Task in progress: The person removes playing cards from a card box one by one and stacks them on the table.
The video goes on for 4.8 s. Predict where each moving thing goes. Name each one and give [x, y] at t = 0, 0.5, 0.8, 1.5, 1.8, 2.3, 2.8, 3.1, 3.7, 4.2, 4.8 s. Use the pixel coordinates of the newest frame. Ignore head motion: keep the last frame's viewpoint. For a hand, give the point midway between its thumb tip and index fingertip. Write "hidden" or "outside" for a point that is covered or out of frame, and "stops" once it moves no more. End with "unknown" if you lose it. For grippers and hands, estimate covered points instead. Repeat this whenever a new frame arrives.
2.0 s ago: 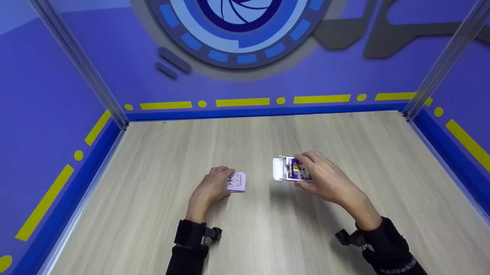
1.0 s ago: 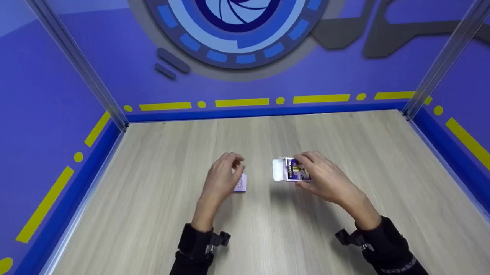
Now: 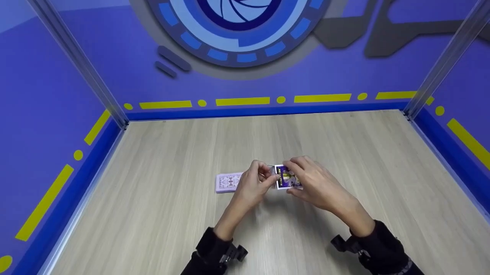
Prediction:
purple card box: [289, 176] [288, 177] [288, 177] [291, 173] [291, 173] [294, 172] [296, 168] stops
pink-backed playing card: hidden [271, 178] [269, 176] [266, 174] [263, 174] [258, 173] [230, 166] [228, 171] [232, 180] stops
left hand: [276, 176] [275, 178] [274, 176] [266, 169] [269, 177] [263, 177] [234, 169] [231, 175] [234, 183] [233, 184] [245, 163]
right hand: [288, 180] [287, 180] [288, 180] [291, 177] [291, 177] [293, 176] [298, 171] stops

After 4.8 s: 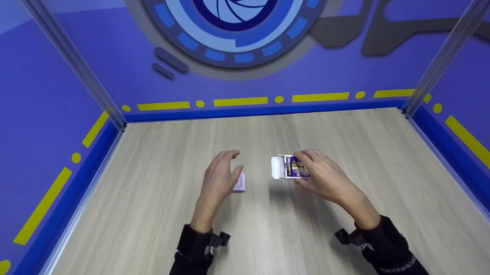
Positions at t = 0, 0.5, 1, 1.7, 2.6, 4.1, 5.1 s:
purple card box: [295, 167] [290, 171] [286, 175] [287, 174] [289, 173] [293, 169] [293, 170]
pink-backed playing card: hidden hidden hidden [267, 176] [261, 174] [231, 176] [231, 180]
left hand: [244, 164] [274, 174] [274, 178] [269, 179] [269, 176] [234, 176] [232, 183]
right hand: [298, 171] [291, 175] [287, 179] [287, 178] [288, 177] [296, 172] [295, 173]

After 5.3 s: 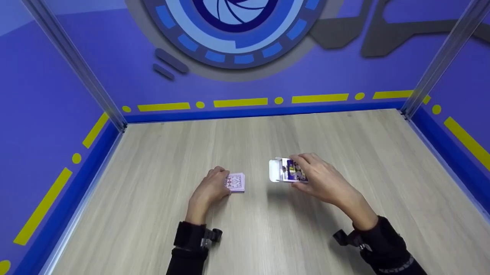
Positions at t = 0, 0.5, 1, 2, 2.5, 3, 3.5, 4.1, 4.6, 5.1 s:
pink-backed playing card: hidden hidden hidden hidden [271, 175] [267, 174] [263, 176] [252, 172] [233, 168] [228, 177]
left hand: [232, 185] [233, 184] [248, 165] [276, 176] [273, 175] [266, 170] [268, 179] [252, 174] [232, 170] [227, 179]

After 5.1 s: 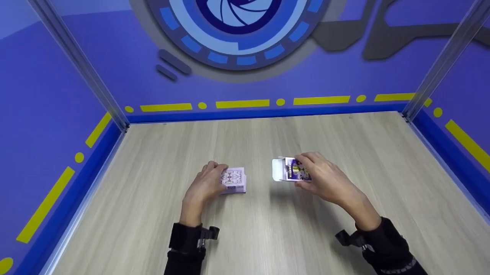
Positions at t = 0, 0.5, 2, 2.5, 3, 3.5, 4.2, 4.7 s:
purple card box: [296, 170] [296, 169] [295, 169] [292, 171] [289, 175] stops
left hand: [228, 179] [230, 183] [235, 172] [271, 172] [274, 176] [274, 177] [264, 171] [268, 180]
right hand: [298, 174] [298, 174] [298, 173] [294, 175] [290, 180] stops

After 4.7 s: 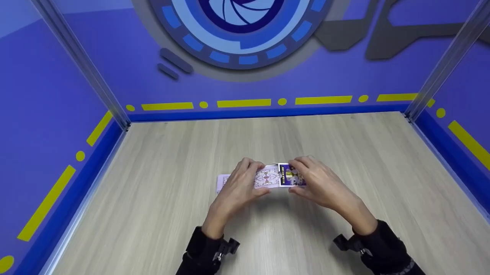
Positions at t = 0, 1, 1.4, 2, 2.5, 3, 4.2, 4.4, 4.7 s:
pink-backed playing card: [264, 176] [232, 170] [233, 174] [236, 180] [236, 182] [236, 182] [232, 183] stops
left hand: [270, 180] [234, 172] [234, 178] [236, 183] [236, 185] [237, 186] [276, 172] stops

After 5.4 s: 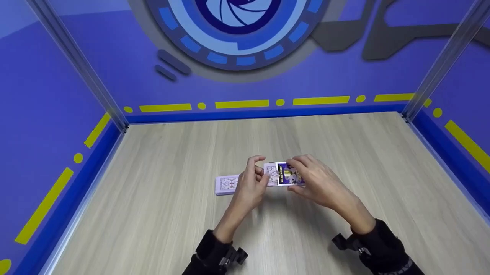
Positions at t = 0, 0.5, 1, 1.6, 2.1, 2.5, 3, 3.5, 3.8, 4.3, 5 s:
pink-backed playing card: [270, 174] [268, 172] [266, 175] [265, 175] [250, 172] [237, 174] [231, 179] [232, 181] [233, 182] [234, 183] [218, 182]
left hand: [269, 169] [265, 168] [266, 170] [269, 179] [249, 174] [236, 176] [231, 182] [233, 185] [234, 186] [236, 187] [259, 166]

